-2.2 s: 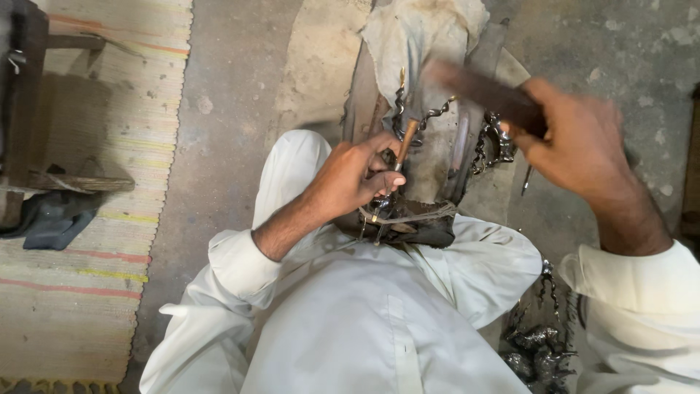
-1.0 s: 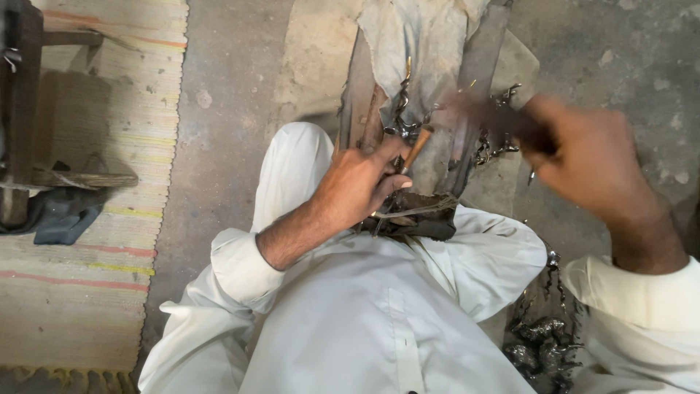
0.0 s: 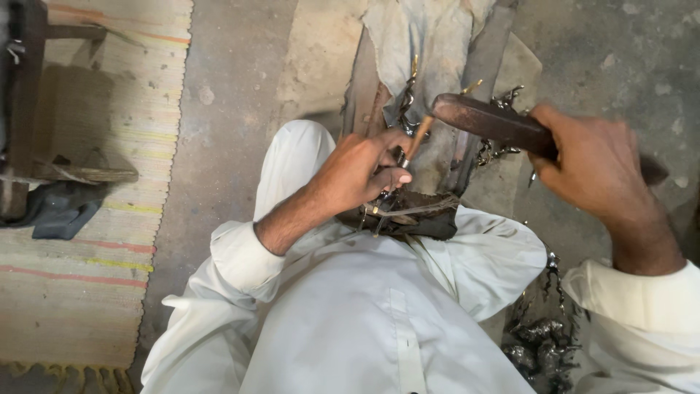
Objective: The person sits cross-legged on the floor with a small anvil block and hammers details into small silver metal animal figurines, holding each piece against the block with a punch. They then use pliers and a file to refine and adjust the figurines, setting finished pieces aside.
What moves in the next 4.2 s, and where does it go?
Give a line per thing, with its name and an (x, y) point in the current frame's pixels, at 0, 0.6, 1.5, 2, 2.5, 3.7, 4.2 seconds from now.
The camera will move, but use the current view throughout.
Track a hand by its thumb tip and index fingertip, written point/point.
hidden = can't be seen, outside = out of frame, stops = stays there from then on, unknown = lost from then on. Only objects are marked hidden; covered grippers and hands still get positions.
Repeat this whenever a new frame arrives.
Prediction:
dark wooden mallet stick: (536, 135) (542, 112) (549, 160) (546, 172) (550, 179) hidden hidden
wood-handled metal punch: (411, 149) (414, 151) (421, 158) (425, 173) (429, 183) (331, 134) (333, 107)
thin gray holding strap: (407, 211) (407, 211) (407, 211) (407, 211) (407, 211) (373, 208) (364, 196)
left hand: (406, 178)/(406, 151) (410, 180)/(406, 155) (415, 185)/(413, 160) (414, 194)/(411, 169) (401, 195)/(418, 178) (335, 147)/(335, 131) (356, 108)/(350, 102)
right hand: (534, 147)/(535, 124) (540, 146)/(555, 124) (547, 172)/(551, 146) (544, 177)/(551, 161) (547, 190)/(557, 169) (412, 225)/(434, 195) (369, 210)/(393, 172)

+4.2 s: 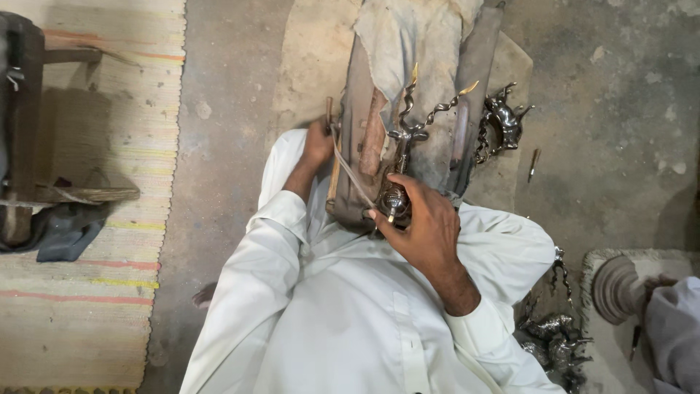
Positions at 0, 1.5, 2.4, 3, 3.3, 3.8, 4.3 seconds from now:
dark wooden mallet stick: hidden hidden (486, 270) (571, 145) (548, 147) (538, 152) (469, 201)
wood-handled metal punch: (329, 115) (341, 137) (413, 152) (424, 157) (428, 163) (422, 159) (428, 175)
thin gray holding strap: (366, 200) (403, 217) stops
left hand: (353, 114)/(346, 109) (355, 167)/(353, 139) (413, 183)/(410, 158) (420, 186)/(415, 161) (424, 191)/(420, 165) (424, 188)/(417, 164) (426, 203)/(423, 176)
right hand: (372, 214)/(394, 175) (444, 194)/(446, 173) (461, 253)/(451, 238) (536, 178)/(550, 162) (547, 164)/(547, 141) (518, 185)/(526, 167) (454, 224)/(456, 214)

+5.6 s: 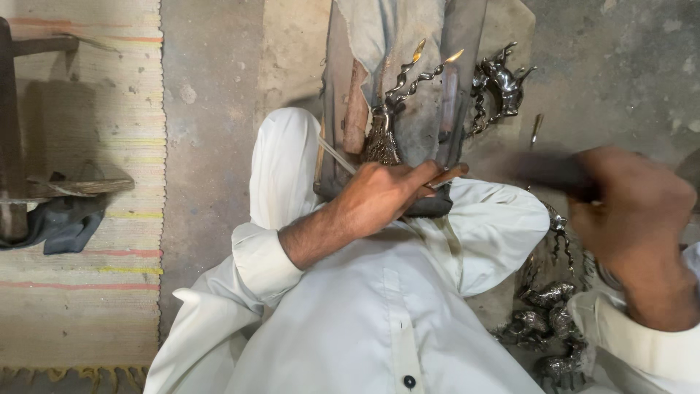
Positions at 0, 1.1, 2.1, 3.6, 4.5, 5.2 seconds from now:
dark wooden mallet stick: (569, 175) (428, 245) hidden hidden hidden hidden
wood-handled metal punch: (442, 177) (359, 159) (369, 229) (359, 180) (366, 197) (366, 198)
engraved silver antelope figurine: (382, 151) (382, 151) (435, 119) (544, 123) (533, 157) (533, 161)
thin gray holding strap: (341, 160) (390, 191) (390, 205) (392, 178) stops
left hand: (429, 194)/(427, 174) (350, 169)/(358, 157) (376, 222)/(375, 208) (369, 167)/(369, 150) (375, 180)/(366, 179) (374, 181)/(368, 175)
right hand: (570, 185)/(583, 170) (476, 208)/(478, 199) (446, 154)/(463, 122) (547, 141)/(575, 130) (542, 151)/(533, 151) (541, 145)/(563, 152)

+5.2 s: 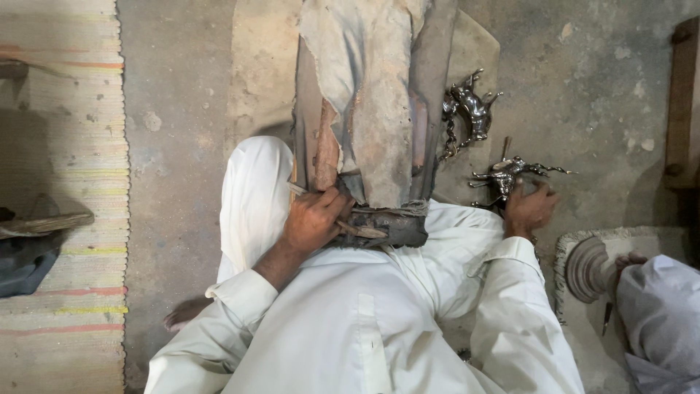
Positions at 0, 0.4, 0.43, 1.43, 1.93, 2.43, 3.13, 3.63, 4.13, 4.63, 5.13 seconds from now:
wood-handled metal punch: (343, 224) (349, 225) (348, 224) (336, 176) (295, 193) (341, 163) (331, 156) (340, 178) hidden hidden hidden
smooth silver antelope figurine: (450, 106) (455, 107) (455, 107) (535, 110) (361, 110) (363, 128) (359, 135) (367, 140) stops
two-pronged metal divider tool: hidden hidden hidden hidden hidden hidden hidden (474, 167) (395, 182) stops
left hand: (351, 207)/(344, 202) (353, 208)/(346, 204) (354, 207)/(346, 204) (343, 179)/(318, 156) (302, 186)/(302, 174) (344, 150)/(349, 116) (343, 140)/(340, 116) (340, 151)/(347, 131) (359, 175)/(350, 130) stops
right hand: (511, 165)/(531, 171) (446, 125)/(443, 141) (446, 125)/(443, 144) (596, 170)/(583, 198) (404, 209)/(414, 209) (447, 181)/(442, 179) (432, 149)/(425, 139) (469, 174)/(466, 162) (389, 193)/(396, 167) stops

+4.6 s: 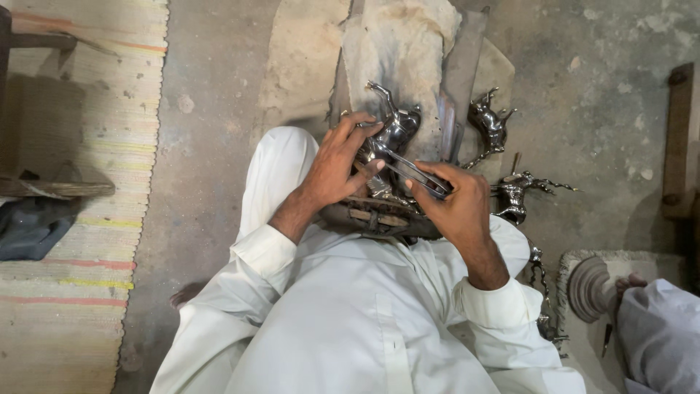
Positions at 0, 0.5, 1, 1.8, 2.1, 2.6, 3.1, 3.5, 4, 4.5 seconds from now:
two-pronged metal divider tool: (417, 173) (416, 174) (399, 156) (386, 159) hidden hidden hidden (386, 148) (398, 164) (395, 158)
left hand: (382, 163)/(377, 123) (384, 165)/(379, 126) (367, 165)/(380, 127) (374, 159)/(382, 123) (381, 162)/(382, 122) (376, 164)/(379, 121) (371, 154)/(378, 128) (369, 144)/(383, 122) (381, 170)/(382, 125) (358, 152)/(382, 124)
right hand: (410, 183)/(419, 162) (409, 182)/(417, 161) (409, 170)/(402, 165) (406, 180)/(398, 170) (407, 169)/(406, 164) (409, 172)/(406, 166) (407, 172)/(403, 159) (405, 173)/(398, 159) (404, 184)/(410, 162) (409, 181)/(403, 162)

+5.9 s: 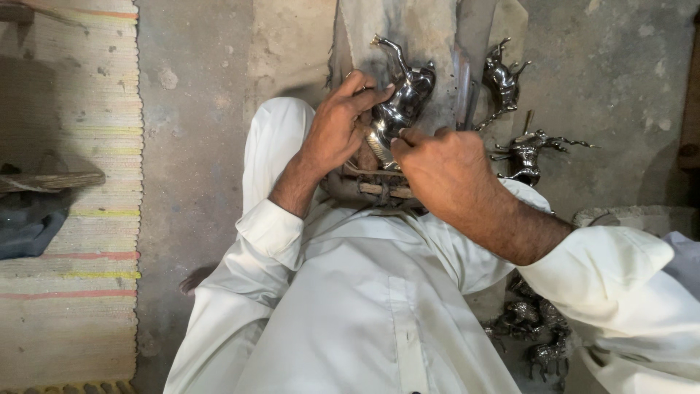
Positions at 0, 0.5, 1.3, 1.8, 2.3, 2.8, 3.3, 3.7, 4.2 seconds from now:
two-pronged metal divider tool: (401, 138) hidden hidden hidden (473, 128) (481, 183) (447, 142) (441, 133) (445, 132)
left hand: (359, 122)/(390, 84) (357, 121)/(389, 87) (358, 122)/(390, 88) (374, 114)/(389, 87) (351, 129)/(387, 92) (369, 136)/(380, 98) (396, 132)/(379, 102) (399, 130)/(380, 105) (401, 128)/(382, 107)
right hand: (417, 163)/(412, 155) (430, 156)/(429, 151) (424, 161)/(429, 157) (391, 157)/(399, 150) (457, 149)/(469, 109) (453, 199)/(454, 181) (440, 155)/(450, 125) (432, 142)/(441, 121) (433, 139)/(441, 117)

